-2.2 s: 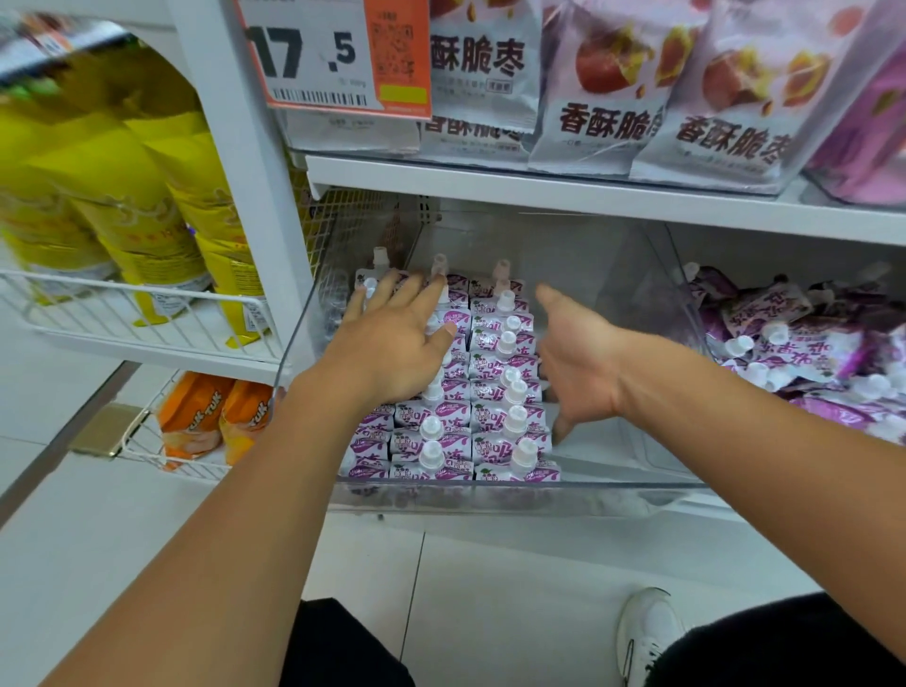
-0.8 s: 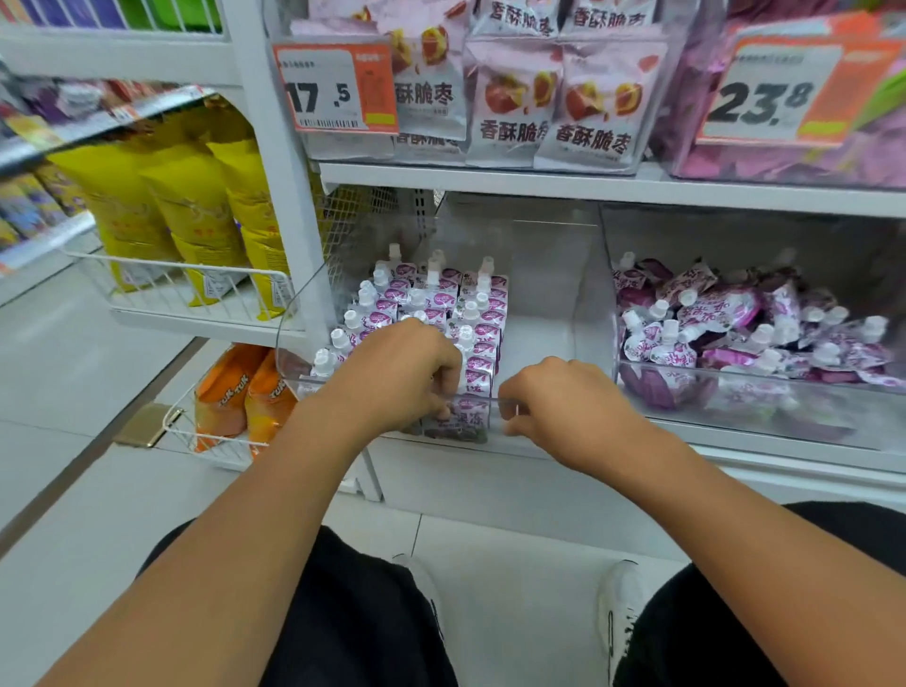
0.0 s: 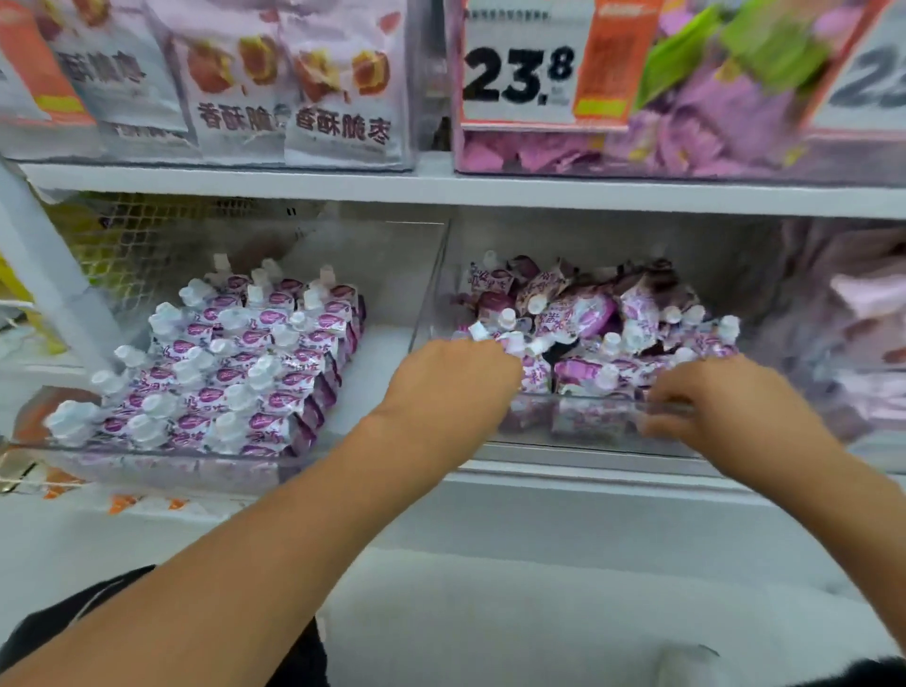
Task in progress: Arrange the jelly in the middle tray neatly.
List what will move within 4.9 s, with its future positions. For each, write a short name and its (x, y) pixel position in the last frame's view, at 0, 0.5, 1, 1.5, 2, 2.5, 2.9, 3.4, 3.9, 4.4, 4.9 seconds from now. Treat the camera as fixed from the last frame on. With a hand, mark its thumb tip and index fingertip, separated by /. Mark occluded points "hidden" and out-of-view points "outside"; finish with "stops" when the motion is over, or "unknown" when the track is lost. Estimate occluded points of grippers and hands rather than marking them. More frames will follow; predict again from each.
clear plastic tray: (587, 340) (604, 365) (617, 381) stops
purple spouted jelly pouch: hidden hidden hidden (535, 416) (519, 455) (528, 447) (520, 460) (494, 467) (516, 456) (501, 463) (501, 463)
purple spouted jelly pouch: hidden hidden hidden (603, 463) (595, 457) (586, 423) (558, 404) (510, 438) (506, 444) stops
purple spouted jelly pouch: hidden hidden hidden hidden hidden hidden (524, 341) (524, 341) (524, 341) (524, 341) (500, 352)
left hand: (467, 379)/(494, 372) (549, 453)/(529, 451) (468, 390)/(450, 401) (519, 404)/(485, 380) (512, 429)/(560, 384) (539, 424)/(537, 395) (505, 452)/(487, 448) (518, 415)/(518, 384) (507, 383)/(501, 393) (516, 411)/(510, 409) (556, 401)/(501, 417)
right hand: (642, 425)/(678, 431) (706, 474)/(732, 463) (516, 452)/(483, 409) (606, 437)/(563, 397) (637, 419)/(621, 412) (607, 390)/(615, 398) (559, 373)/(578, 379) (535, 442)/(531, 430) (544, 441)/(571, 451) (576, 396)/(560, 373) (504, 379)/(492, 363)

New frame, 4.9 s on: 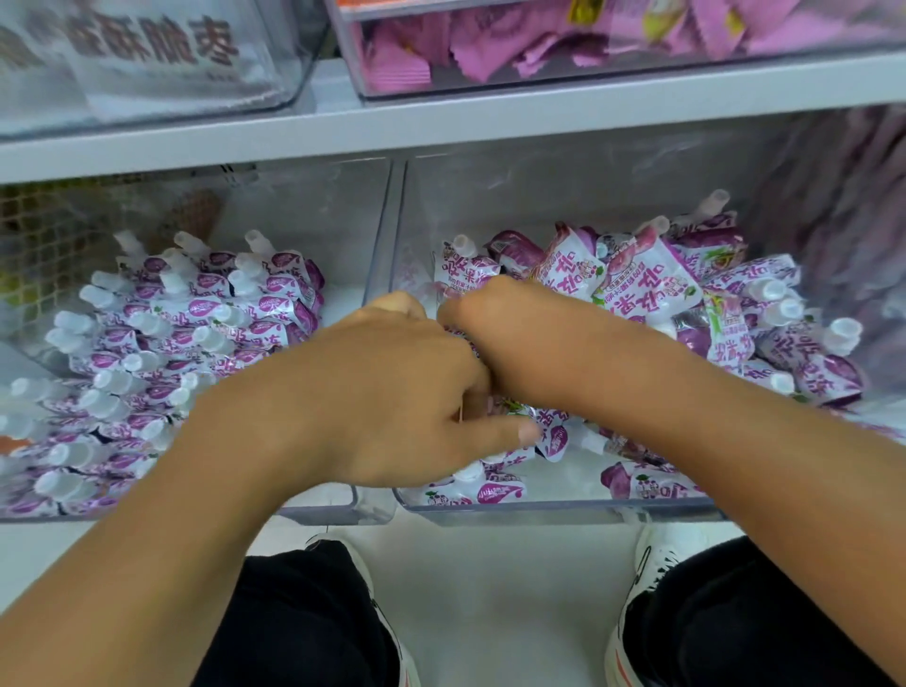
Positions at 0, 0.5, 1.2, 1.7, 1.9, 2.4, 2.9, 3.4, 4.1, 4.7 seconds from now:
purple spouted jelly pouch: (488, 456) (468, 453) stops
purple spouted jelly pouch: (464, 344) (464, 408) (477, 415) stops
purple spouted jelly pouch: (545, 428) (545, 428) (554, 445) (581, 301) (535, 305) (475, 386) (488, 380) (535, 389) (535, 389) (563, 380)
purple spouted jelly pouch: (507, 315) (507, 315) (507, 315) (507, 315) (507, 315) (501, 315) (497, 314) (493, 314) (489, 342) (489, 354)
left hand: (539, 414)/(476, 419) (493, 378)/(450, 359) (486, 383)/(465, 383) (489, 392)/(479, 379) (492, 394)/(484, 383) (472, 386)/(465, 331) (468, 344)/(467, 352) (502, 361)/(469, 346) (481, 359)/(490, 309) (486, 377)/(490, 320)
right hand: (480, 361)/(463, 342) (491, 388)/(482, 394) (572, 427)/(564, 396) (566, 344)/(603, 315) (544, 338)/(552, 288) (500, 361)/(465, 347) (514, 361)/(485, 337) (513, 307)/(515, 283) (507, 364)/(502, 318) (602, 347)/(630, 354)

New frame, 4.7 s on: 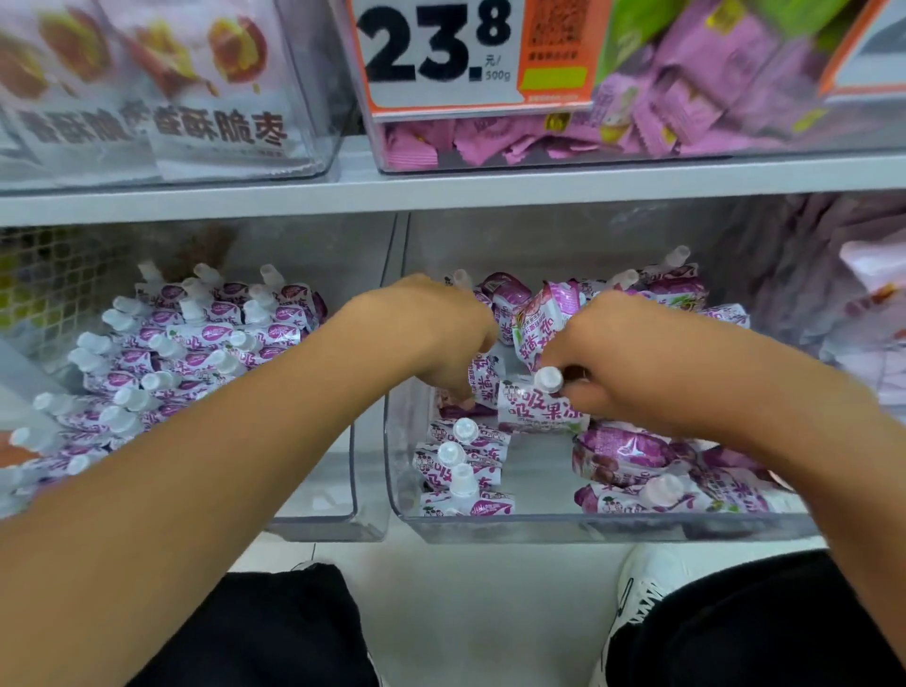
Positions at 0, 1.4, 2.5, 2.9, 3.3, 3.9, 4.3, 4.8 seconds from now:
purple spouted jelly pouch: (542, 405) (466, 404) stops
purple spouted jelly pouch: (478, 382) (461, 380) (468, 379) (456, 373) stops
purple spouted jelly pouch: (545, 320) (533, 335) (491, 349) (466, 357) (467, 354) (466, 348) (456, 347) (456, 347)
purple spouted jelly pouch: (504, 297) (504, 297) (504, 297) (504, 297) (504, 297) (492, 292) (485, 289) (477, 286)
left hand: (475, 403)/(479, 352) (473, 388)/(497, 352) (453, 357)/(438, 363) (440, 349)/(441, 309) (444, 323)/(472, 329) (461, 329)/(447, 335) (440, 294)/(451, 298) (438, 284)/(449, 294)
right hand: (577, 377)/(600, 384) (585, 317)/(555, 312) (463, 326)/(470, 323) (483, 350)/(475, 351) (535, 388)/(487, 361) (489, 313)/(487, 318) (505, 315)/(486, 303) (487, 277)/(470, 271)

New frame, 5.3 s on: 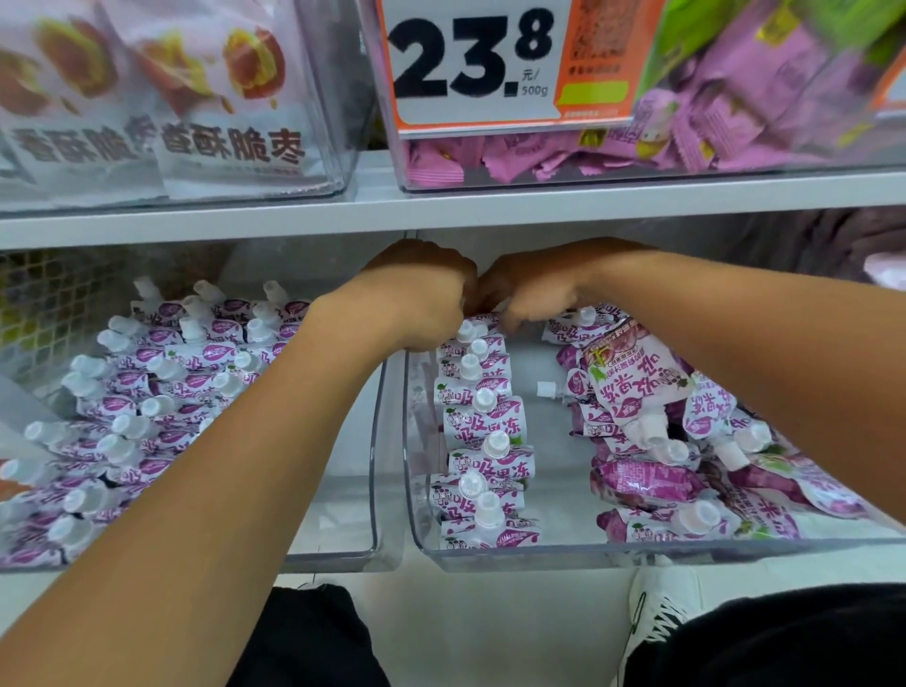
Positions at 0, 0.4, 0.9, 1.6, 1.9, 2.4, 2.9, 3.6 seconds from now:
purple spouted jelly pouch: (474, 343) (475, 348) (471, 348) (472, 345) (469, 349) (455, 342) stops
purple spouted jelly pouch: (484, 320) (489, 329) (486, 327) (500, 291) (483, 324) (448, 311) stops
left hand: (448, 294)/(466, 297) (495, 305)/(475, 307) (484, 304)/(469, 294) (479, 304)/(472, 297) (454, 288)/(471, 292) (428, 302)/(430, 238) (426, 298)/(415, 231) (424, 299)/(415, 231)
right hand: (500, 332)/(471, 320) (494, 327)/(484, 331) (508, 326)/(488, 346) (505, 263)/(509, 263) (464, 301)/(466, 301) (466, 245)/(457, 293) (497, 241)/(491, 296) (497, 298)/(446, 354)

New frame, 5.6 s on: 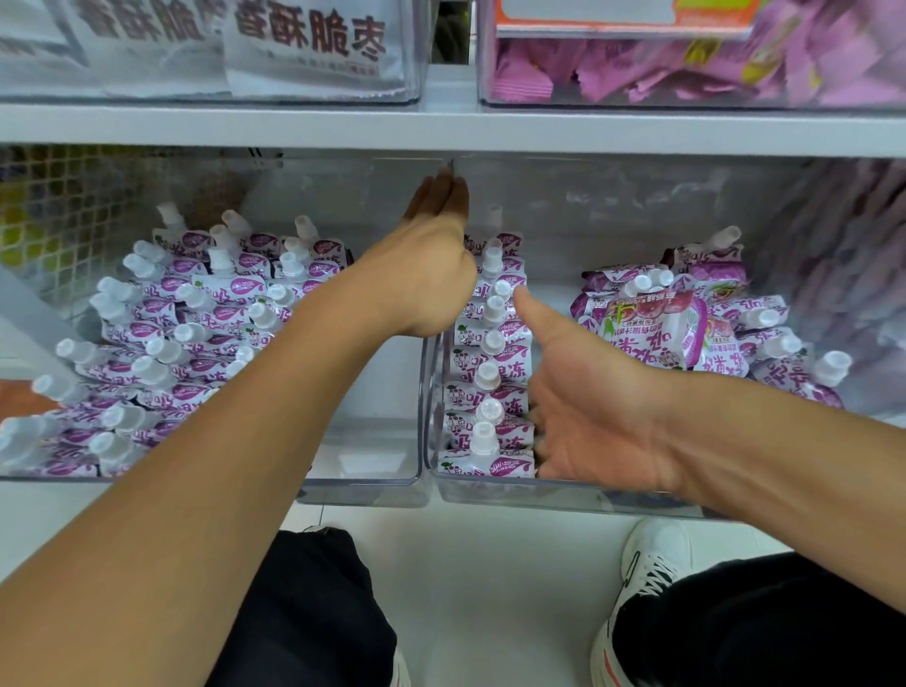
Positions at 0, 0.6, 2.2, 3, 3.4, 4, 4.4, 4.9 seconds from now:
purple spouted jelly pouch: hidden hidden (646, 431) (601, 467) (587, 470) stops
purple spouted jelly pouch: hidden hidden (644, 362) (636, 366) (597, 418) (581, 426) (581, 436) (578, 437)
purple spouted jelly pouch: hidden hidden hidden (677, 411) (677, 411) (667, 449) (618, 372) (574, 397)
left hand: (456, 240)/(453, 164) (462, 239)/(453, 168) (618, 413)/(603, 363) (635, 453)/(594, 452) (628, 424)/(595, 405) (568, 421)/(531, 420) (569, 418)/(522, 415) (571, 375)/(568, 337)
right hand: (520, 291)/(461, 354) (542, 278)/(494, 343) (670, 416)/(668, 398) (643, 360)/(669, 367) (585, 388)/(597, 397) (682, 475)/(683, 446) (630, 374)/(609, 351) (588, 390)/(564, 378)

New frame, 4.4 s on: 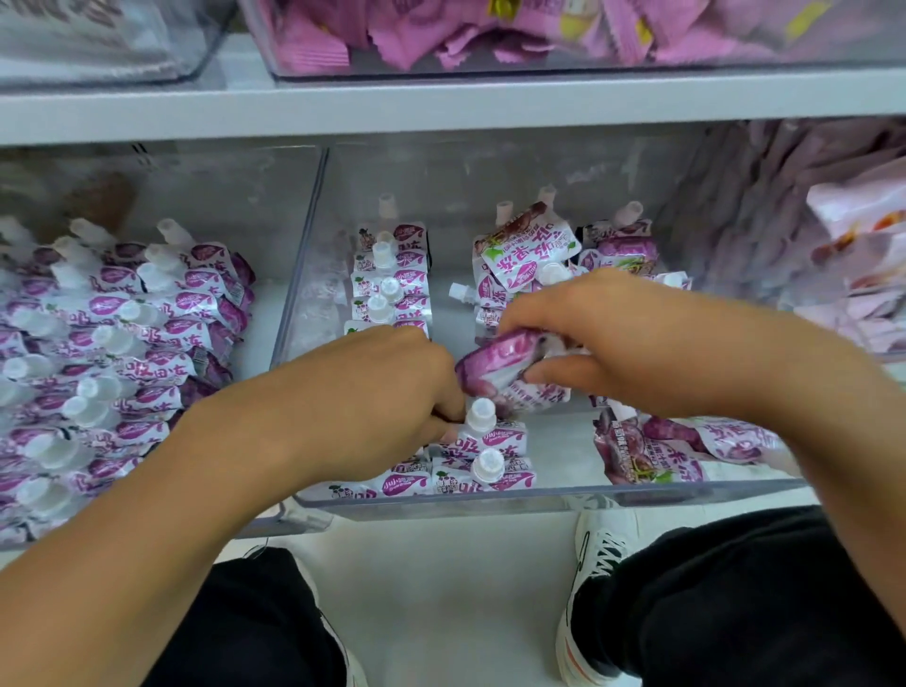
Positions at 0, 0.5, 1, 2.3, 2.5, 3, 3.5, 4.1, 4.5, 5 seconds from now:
purple spouted jelly pouch: (510, 368) (469, 398) (480, 401) stops
purple spouted jelly pouch: (513, 322) (511, 323) (509, 325) (474, 362) stops
purple spouted jelly pouch: (527, 248) (527, 248) (527, 248) (502, 254) (501, 244) (474, 314) (473, 338) stops
purple spouted jelly pouch: hidden hidden hidden (494, 309) (494, 309) (498, 283) (501, 260) (465, 307) stops
purple spouted jelly pouch: hidden hidden hidden hidden hidden hidden hidden (493, 238) (497, 261) (491, 275)
left hand: (464, 421)/(415, 422) (455, 377)/(458, 334) (476, 393)/(481, 397) (416, 339)/(446, 345) (412, 343)/(428, 353) (457, 298)/(447, 281) (479, 311)/(458, 320) (448, 279)/(444, 236) (433, 291)/(439, 298) (426, 265)/(451, 263)
right hand: (520, 369)/(500, 346) (484, 388)/(462, 377) (524, 323)/(543, 301) (546, 241)/(529, 242) (527, 199)/(538, 233) (516, 285)/(527, 305) (496, 280)/(484, 238) (485, 313)/(488, 307) (511, 242)/(498, 189) (483, 271)/(470, 259)

